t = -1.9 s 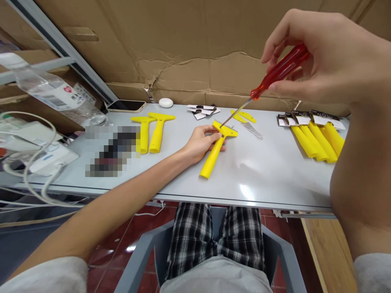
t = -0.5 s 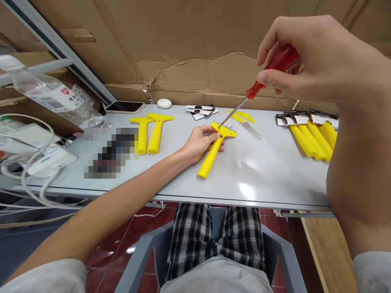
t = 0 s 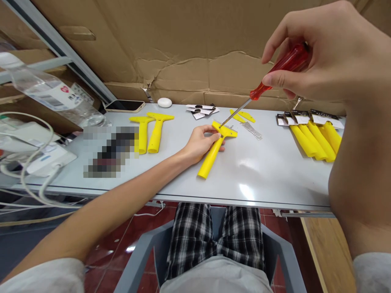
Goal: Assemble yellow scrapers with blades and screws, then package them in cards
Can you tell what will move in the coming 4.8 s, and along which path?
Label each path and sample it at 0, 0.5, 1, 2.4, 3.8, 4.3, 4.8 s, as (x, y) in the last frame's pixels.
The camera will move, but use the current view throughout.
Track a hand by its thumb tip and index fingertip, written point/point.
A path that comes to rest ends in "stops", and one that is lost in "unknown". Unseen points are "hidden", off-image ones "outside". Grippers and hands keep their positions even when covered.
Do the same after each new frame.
yellow plastic scraper: (214, 149) (215, 150) (213, 151) (232, 159) stops
red-handled screwdriver: (264, 86) (270, 86) (256, 107) (244, 125) stops
left hand: (223, 134)/(219, 132) (224, 136)/(220, 129) (223, 137)/(217, 121) (221, 139)/(224, 133) (217, 147)/(218, 141) (217, 152)/(216, 138) (220, 152)/(214, 138)
right hand: (270, 83)/(268, 67) (279, 77)/(280, 73) (265, 99)/(272, 104) (253, 132)/(252, 128) (247, 153)/(243, 142) (240, 156)/(246, 139) (240, 156)/(246, 141)

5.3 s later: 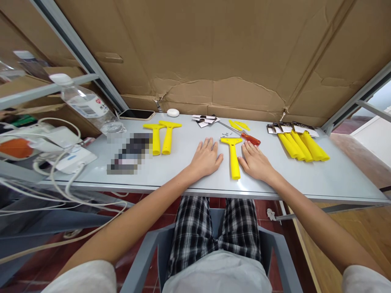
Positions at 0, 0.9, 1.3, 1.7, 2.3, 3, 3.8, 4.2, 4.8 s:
black and white packaging card: hidden hidden (203, 120) (205, 119) (235, 127) (233, 137) (233, 134) (234, 133) (227, 140)
left hand: (220, 154)/(217, 143) (214, 143)/(214, 144) (203, 119)/(207, 113) (198, 120)/(202, 117) (225, 128)/(229, 128) (226, 140)/(230, 127) (226, 148)/(230, 130) (230, 146)/(231, 126) (225, 132)/(223, 121)
right hand: (238, 158)/(241, 146) (242, 150)/(245, 152) (246, 136)/(245, 135) (253, 135)/(251, 136) (241, 124)/(240, 128) (238, 135)/(242, 131) (241, 130)/(245, 126) (243, 129)/(246, 125) (239, 126)/(243, 132)

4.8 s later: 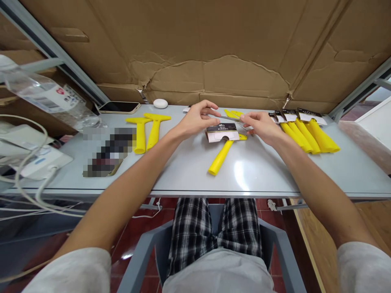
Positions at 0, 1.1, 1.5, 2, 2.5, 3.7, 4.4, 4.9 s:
yellow plastic scraper: (222, 155) (222, 155) (226, 149) (220, 154) (227, 153) (233, 145) (238, 161) (238, 161)
black and white packaging card: (222, 133) (238, 138) (235, 164) (234, 168) (236, 167) (239, 155) (235, 146) (237, 145)
left hand: (220, 124)/(216, 111) (221, 135)/(226, 132) (226, 135)/(231, 134) (229, 141)/(237, 139) (227, 140)/(234, 134) (225, 138)/(222, 134) (236, 136)/(236, 133) (232, 155)/(241, 150)
right hand: (235, 116)/(241, 123) (246, 150)/(249, 125) (245, 170)/(243, 144) (245, 172)/(241, 148) (248, 170)/(244, 146) (247, 161)/(254, 146) (249, 150)/(254, 135) (239, 167)/(238, 152)

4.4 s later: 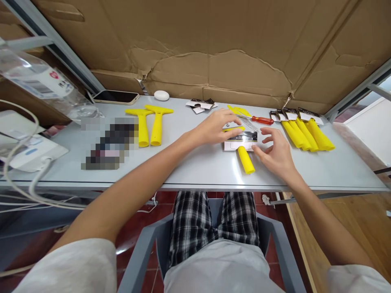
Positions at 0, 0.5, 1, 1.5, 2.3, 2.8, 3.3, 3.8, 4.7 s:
black and white packaging card: (240, 142) (241, 141) (238, 138) (234, 130) stops
left hand: (242, 131)/(241, 129) (236, 150)/(245, 146) (232, 141)/(236, 137) (230, 140)/(230, 129) (217, 149)/(213, 139) stops
right hand: (253, 146)/(258, 132) (244, 162)/(243, 148) (245, 169)/(241, 158) (240, 159)/(239, 152) (247, 151)/(247, 136) (246, 152)/(247, 138) (246, 152)/(248, 138) (246, 152)/(248, 139) (239, 143)/(236, 136)

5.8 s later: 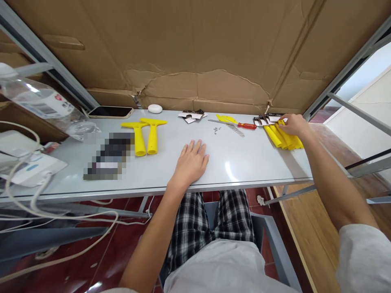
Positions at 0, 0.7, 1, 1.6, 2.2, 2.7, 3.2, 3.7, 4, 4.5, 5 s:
yellow plastic scraper: (153, 136) (153, 136) (153, 136) (155, 131) (204, 144) (217, 151) (216, 152) (215, 152) (219, 155) stops
thin metal scraper blade: (237, 131) (237, 131) hidden hidden hidden hidden hidden hidden (235, 130) (235, 129) (228, 132)
left hand: (206, 155)/(205, 145) (206, 155)/(205, 145) (206, 154)/(205, 145) (169, 144)/(170, 143) (215, 163)/(214, 160) (215, 130)/(212, 128) (206, 142)/(209, 134) (206, 141)/(209, 133) (210, 141)/(211, 135) (208, 144)/(212, 136) (211, 143)/(213, 136)

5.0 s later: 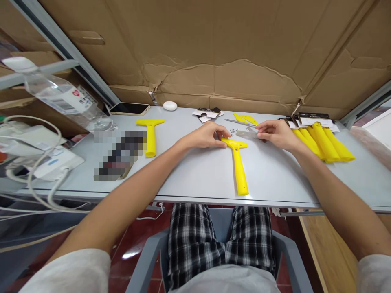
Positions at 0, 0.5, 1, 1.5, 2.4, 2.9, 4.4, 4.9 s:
thin metal scraper blade: (247, 134) (240, 136) (237, 137) (235, 138) stops
left hand: (227, 147)/(230, 138) (229, 136)/(232, 132) (226, 135)/(228, 131) (225, 138)/(228, 134) (225, 145)/(227, 142) (225, 143)/(227, 142) stops
right hand: (253, 137)/(256, 132) (247, 138)/(250, 134) (245, 144)/(246, 137) (245, 145)/(243, 136) (245, 148)/(242, 147) (246, 147)/(242, 145) stops

